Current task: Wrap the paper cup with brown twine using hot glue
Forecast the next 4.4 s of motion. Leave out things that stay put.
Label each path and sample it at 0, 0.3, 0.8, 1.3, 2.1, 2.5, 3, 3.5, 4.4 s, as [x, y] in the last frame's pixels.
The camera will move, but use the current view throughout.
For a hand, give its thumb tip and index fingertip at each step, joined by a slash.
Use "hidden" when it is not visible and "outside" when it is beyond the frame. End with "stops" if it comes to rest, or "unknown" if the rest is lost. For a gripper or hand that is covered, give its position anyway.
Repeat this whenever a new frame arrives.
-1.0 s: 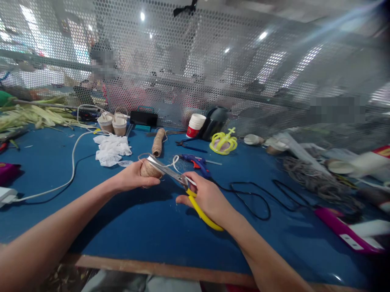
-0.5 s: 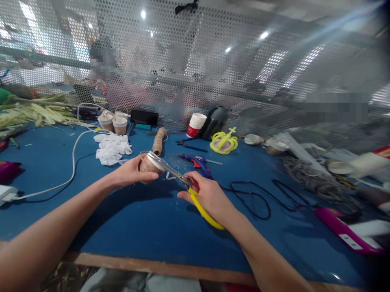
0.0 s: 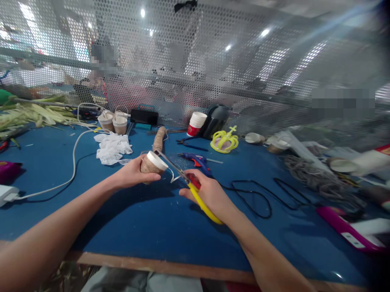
scissors with red and yellow handles: [188, 182] [190, 174] [192, 174] [203, 167] [191, 177] [188, 178] [189, 181] [191, 181] [193, 178]
curled white paper strip: [173, 178] [175, 174] [181, 175] [181, 184] stops
left hand: [161, 177]/[156, 164] [157, 174]/[159, 163] [149, 176]/[164, 166] [148, 164]/[159, 159] [142, 144]/[160, 157] [143, 145]/[158, 153] [145, 145]/[158, 156] [144, 145]/[158, 156] [141, 149]/[154, 151]
right hand: [176, 190]/[183, 175] [181, 191]/[182, 168] [181, 189]/[192, 156] [187, 180]/[197, 154] [180, 197]/[183, 163] [176, 199]/[181, 169] [177, 189]/[183, 176] [179, 188]/[186, 178] [182, 188]/[187, 172]

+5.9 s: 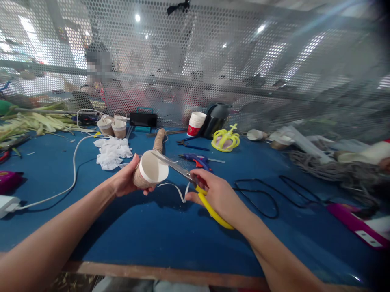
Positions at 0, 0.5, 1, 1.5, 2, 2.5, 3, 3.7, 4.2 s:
twine-wrapped paper cup: [151, 170] [154, 164] [155, 167] [153, 167] [152, 161] [154, 165] [154, 162] [154, 167] [152, 162]
left hand: [137, 151]/[159, 174] [137, 160]/[155, 155] [142, 166]/[158, 157] [138, 163]/[157, 163] [152, 176]/[155, 155] [149, 178]/[159, 164] [154, 178]/[153, 153] [154, 184]/[157, 164] [156, 180]/[155, 154]
right hand: [182, 194]/[188, 179] [185, 187]/[191, 179] [184, 194]/[189, 177] [184, 191]/[190, 181] [185, 191]/[190, 177] [184, 189]/[190, 180] [186, 185]/[192, 180] [185, 187]/[192, 182] [186, 191]/[192, 178]

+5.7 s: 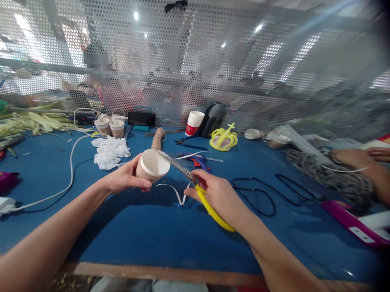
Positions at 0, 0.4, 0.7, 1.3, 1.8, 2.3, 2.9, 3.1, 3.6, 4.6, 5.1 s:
twine-wrapped paper cup: [152, 166] [152, 162] [154, 166] [151, 163] [152, 167] [151, 164] [154, 169] [153, 169] [152, 172] [153, 174] [153, 176]
left hand: [152, 185]/[155, 162] [155, 179]/[152, 152] [156, 185]/[156, 160] [154, 181]/[154, 156] [152, 185]/[157, 163] [155, 184]/[155, 158] [153, 188]/[159, 164] [151, 187]/[158, 166] [144, 188]/[159, 175] [143, 188]/[159, 175] [143, 195]/[159, 178]
right hand: [184, 185]/[190, 180] [185, 186]/[191, 179] [183, 188]/[190, 178] [185, 187]/[190, 179] [184, 187]/[190, 181] [183, 192]/[189, 179] [184, 188]/[190, 182] [185, 188]/[190, 181] [185, 188]/[188, 173] [180, 199]/[181, 178] [180, 195]/[183, 183]

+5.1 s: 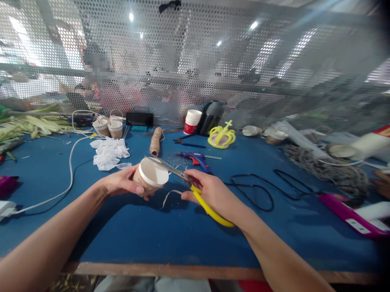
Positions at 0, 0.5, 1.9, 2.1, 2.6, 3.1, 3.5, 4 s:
twine-wrapped paper cup: [151, 175] [150, 175] [145, 174] [142, 170] [138, 160] [147, 174] [136, 160] [134, 164]
scissors with red and yellow handles: [190, 182] [189, 183] [190, 180] [188, 179] [190, 177] [195, 177] [193, 178] [190, 195]
left hand: [142, 193]/[157, 177] [140, 194]/[157, 179] [134, 187]/[156, 174] [131, 176]/[155, 169] [130, 160]/[147, 155] [146, 182]/[152, 167] [144, 170]/[137, 154] [157, 176]/[153, 170]
right hand: [178, 193]/[182, 182] [178, 193]/[183, 183] [180, 194]/[183, 167] [180, 195]/[183, 167] [185, 179]/[184, 166] [200, 170]/[184, 172] [193, 173]/[185, 185] [183, 208]/[184, 176]

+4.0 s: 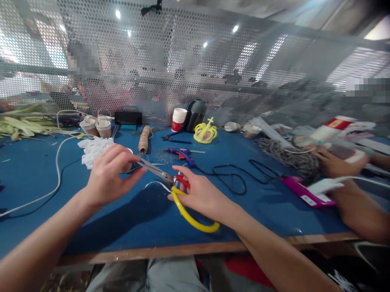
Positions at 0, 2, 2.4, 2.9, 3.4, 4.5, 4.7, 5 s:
twine-wrapped paper cup: [126, 161] [126, 161] [126, 161] [126, 161] [126, 161] [138, 154] [152, 165] [151, 186]
scissors with red and yellow handles: [174, 183] [159, 203] [158, 203] [159, 202] [197, 197] [196, 175] stops
left hand: [143, 168]/[139, 163] [155, 201]/[157, 197] [155, 200]/[156, 198] [155, 202]/[157, 198] [192, 197]/[193, 190] [141, 158]/[137, 155] [152, 171]/[150, 165] [154, 193]/[152, 188]
right hand: [168, 196]/[170, 168] [213, 163]/[198, 172] [147, 173]/[147, 169] [217, 206]/[221, 211] [211, 182]/[208, 179] [188, 172]/[186, 171] [171, 160]/[168, 155] [158, 180]/[155, 166]

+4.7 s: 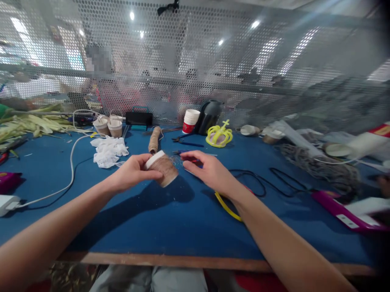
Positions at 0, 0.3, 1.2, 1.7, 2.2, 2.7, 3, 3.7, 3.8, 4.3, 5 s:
twine-wrapped paper cup: [162, 169] [161, 191] [162, 181] [162, 184] [162, 183] [160, 175] [157, 170] [158, 171] [158, 172] [155, 177] [152, 175]
blue hot glue gun: [191, 158] [191, 158] [191, 158] [191, 158] [191, 158] [191, 158] [191, 158] [191, 158] [191, 158] [193, 156] [202, 148]
left hand: [162, 175]/[160, 168] [164, 198]/[161, 192] [168, 199]/[167, 175] [168, 194]/[170, 179] [166, 188]/[167, 174] [164, 192]/[163, 165] [161, 178]/[152, 154] [164, 180]/[154, 162] [164, 182]/[156, 166] [160, 181]/[154, 178] [158, 176]/[155, 178]
right hand: [183, 164]/[180, 159] [169, 185]/[165, 170] [175, 177]/[173, 168] [176, 170]/[167, 171] [168, 181]/[167, 174] [173, 172]/[168, 165] [171, 174]/[172, 176] [163, 181]/[163, 173] [163, 183]/[162, 173] [190, 158]/[192, 159] [195, 162]/[194, 161]

